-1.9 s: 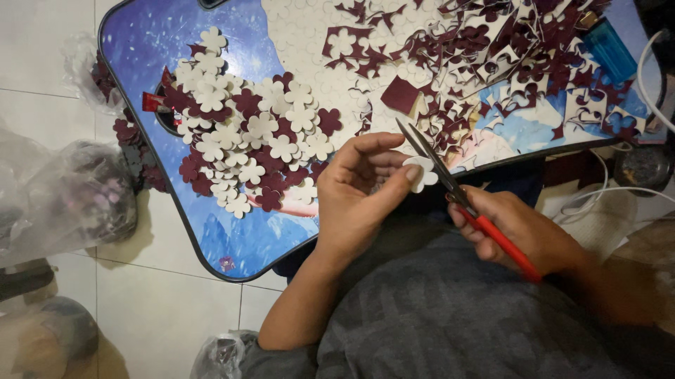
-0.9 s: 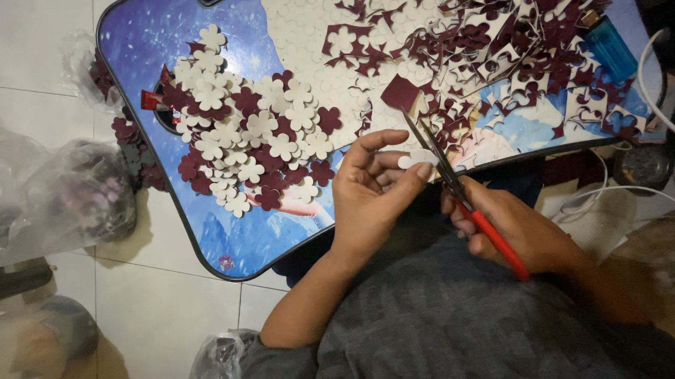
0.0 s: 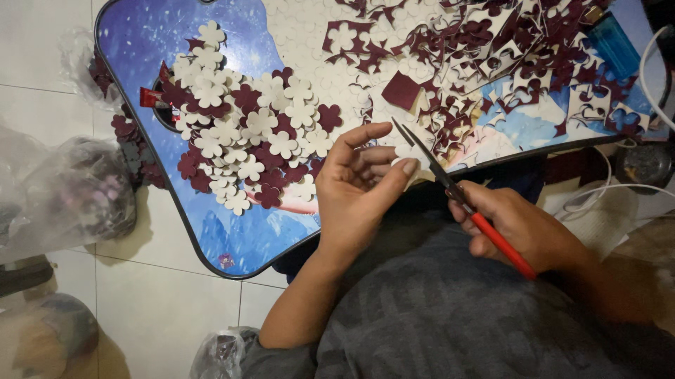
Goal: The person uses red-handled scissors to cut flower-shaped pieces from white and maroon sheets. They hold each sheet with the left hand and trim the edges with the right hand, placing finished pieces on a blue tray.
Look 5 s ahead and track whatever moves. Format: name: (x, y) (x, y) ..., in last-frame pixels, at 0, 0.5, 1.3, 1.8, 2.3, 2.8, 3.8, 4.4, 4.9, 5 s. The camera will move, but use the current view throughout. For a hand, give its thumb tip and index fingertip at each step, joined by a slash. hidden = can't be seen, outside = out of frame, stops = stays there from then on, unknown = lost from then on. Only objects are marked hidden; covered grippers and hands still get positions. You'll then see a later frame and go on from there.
white and maroon flower cutout: (411, 161) (407, 155) (421, 166) (419, 163) (440, 167) (451, 166) (452, 173) (439, 170) (425, 171) (422, 171)
left hand: (408, 167)/(387, 128) (396, 158)/(367, 120) (415, 170)/(387, 122) (412, 164)/(385, 114) (429, 167)/(409, 130) (441, 174)/(430, 149) (442, 176)/(436, 153) (426, 169)/(425, 153) (414, 167)/(395, 140) (411, 167)/(389, 135)
right hand: (476, 253)/(463, 222) (465, 252)/(463, 224) (466, 250)/(461, 222) (473, 249)/(459, 219) (494, 241)/(449, 215) (492, 242)/(450, 209) (496, 242)/(448, 201) (490, 245)/(466, 219) (484, 250)/(471, 222) (484, 250)/(472, 223)

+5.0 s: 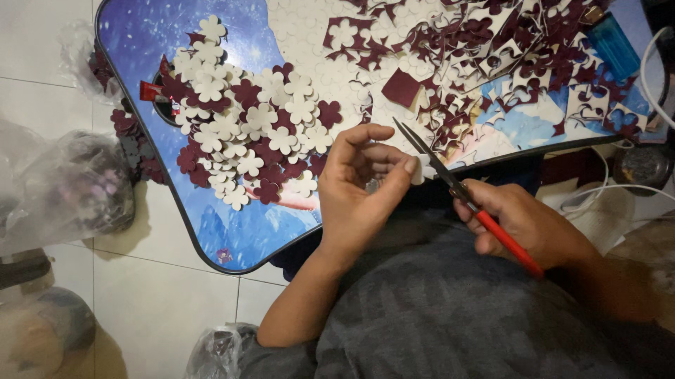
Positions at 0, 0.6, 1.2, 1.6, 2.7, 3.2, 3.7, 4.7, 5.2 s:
red-handled scissors: (465, 198) (464, 199) (479, 159) (485, 154) (490, 139) (492, 153) (493, 163) (459, 183) (455, 194)
white and maroon flower cutout: (421, 168) (402, 170) (394, 142) (382, 146) (353, 204) hidden hidden hidden hidden
white and maroon square piece: (402, 88) (402, 88) (402, 88) (402, 88) (402, 88) (402, 88) (409, 110) (421, 150) (406, 141)
left hand: (410, 165)/(388, 133) (399, 162)/(379, 125) (382, 154)/(351, 112) (373, 160)/(334, 114) (355, 226)/(353, 235) (345, 146)/(290, 120) (415, 102)/(416, 78) (419, 156)/(399, 121) (407, 152)/(393, 132)
right hand: (481, 248)/(470, 222) (469, 249)/(471, 223) (483, 194)/(474, 196) (490, 180)/(481, 186) (492, 168)/(489, 172) (501, 182)/(479, 185) (506, 192)/(472, 189) (475, 237)/(433, 193) (464, 243)/(432, 201)

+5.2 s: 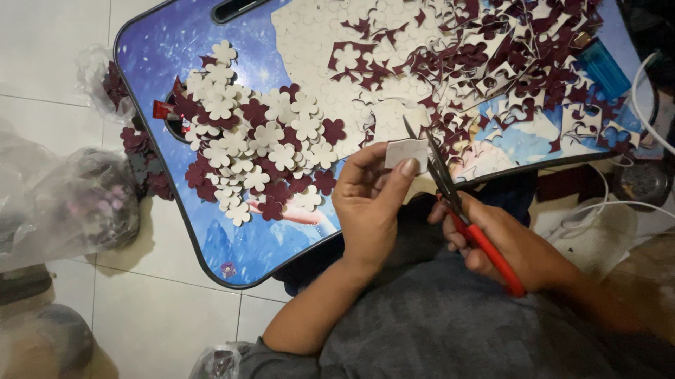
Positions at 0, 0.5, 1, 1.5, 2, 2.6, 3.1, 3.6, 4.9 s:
white and maroon square piece: (407, 157) (424, 165) (423, 165) (417, 162) (422, 167) (416, 169) (413, 170) (427, 177) (437, 186)
left hand: (409, 168)/(395, 149) (423, 176)/(413, 158) (422, 176)/(410, 155) (414, 174)/(396, 145) (420, 179)/(400, 146) (404, 177)/(376, 133) (401, 172)/(376, 130) (425, 187)/(412, 161) (430, 186)/(426, 169)
right hand: (466, 257)/(434, 216) (472, 250)/(433, 208) (471, 251)/(442, 220) (470, 253)/(441, 220) (478, 252)/(445, 222) (479, 265)/(463, 239) (473, 268)/(466, 241) (485, 254)/(442, 224) (478, 259)/(436, 205)

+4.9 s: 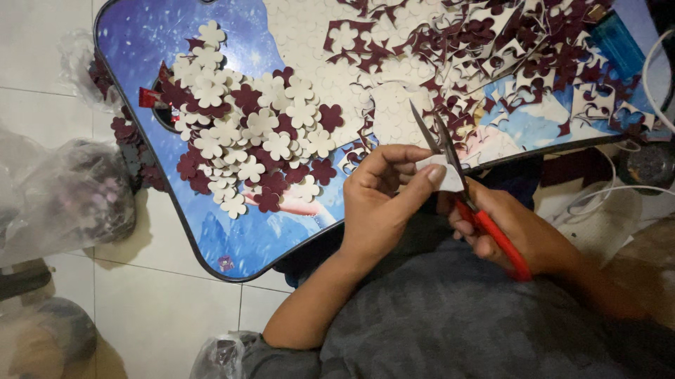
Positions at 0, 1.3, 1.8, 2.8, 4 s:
white and maroon square piece: (440, 174) (402, 174) (412, 162) (416, 175) (415, 150)
left hand: (433, 173)/(427, 156) (407, 169)/(397, 152) (420, 170)/(408, 141) (424, 184)/(411, 158) (414, 164)/(387, 124)
right hand: (482, 248)/(438, 192) (480, 254)/(462, 229) (461, 245)/(450, 211) (471, 254)/(457, 221) (465, 248)/(456, 212)

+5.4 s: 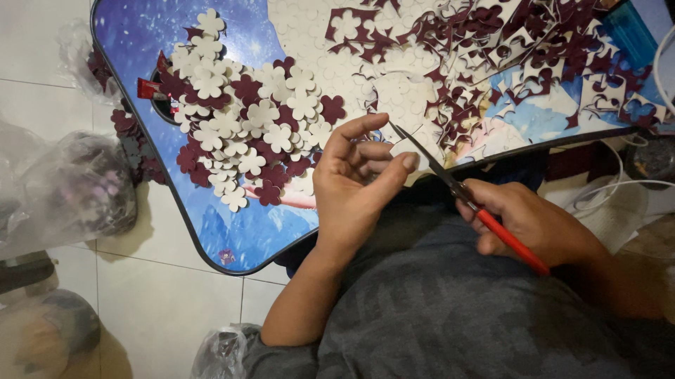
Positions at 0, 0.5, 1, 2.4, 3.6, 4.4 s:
red-handled scissors: (467, 199) (467, 195) (472, 188) (475, 190) (469, 199) (471, 183)
white and maroon square piece: (412, 154) (425, 154) (443, 161) (445, 170) (415, 166) (396, 146)
left hand: (408, 161)/(384, 120) (419, 164)/(397, 120) (434, 166)/(427, 157) (439, 173)/(432, 152) (406, 162)/(393, 138) (403, 150)/(393, 121)
right hand: (485, 250)/(471, 222) (471, 244)/(455, 212) (500, 240)/(438, 194) (506, 239)/(438, 194) (495, 244)/(470, 223) (466, 226)/(465, 207)

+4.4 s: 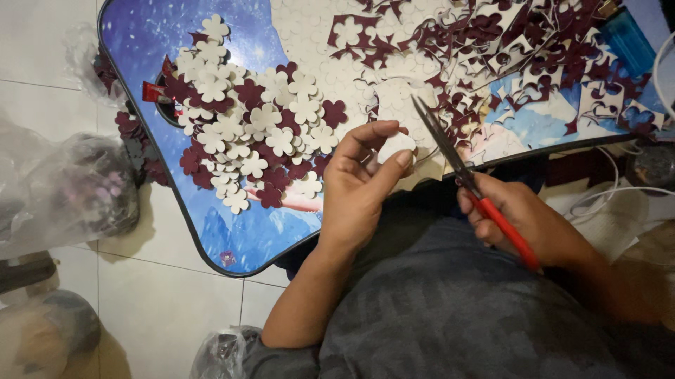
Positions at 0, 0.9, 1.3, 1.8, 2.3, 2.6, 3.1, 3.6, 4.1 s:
red-handled scissors: (471, 187) (462, 197) (464, 197) (463, 200) (465, 205) (463, 198) (460, 189) (461, 189) (469, 195)
white and maroon square piece: (397, 151) (415, 157) (416, 158) (417, 154) (417, 154) (423, 161) (435, 158) (431, 158) (438, 171)
left hand: (403, 155)/(394, 125) (418, 165)/(408, 142) (419, 164)/(407, 142) (410, 161)/(392, 133) (401, 159)/(383, 134) (415, 166)/(401, 146) (440, 171)/(431, 166) (434, 166)/(425, 156) (438, 177)/(431, 156)
right hand: (466, 230)/(465, 211) (462, 245)/(447, 207) (472, 245)/(458, 215) (480, 255)/(467, 222) (480, 259)/(469, 225) (475, 250)/(454, 216) (485, 241)/(430, 193) (469, 239)/(449, 212) (489, 244)/(438, 189)

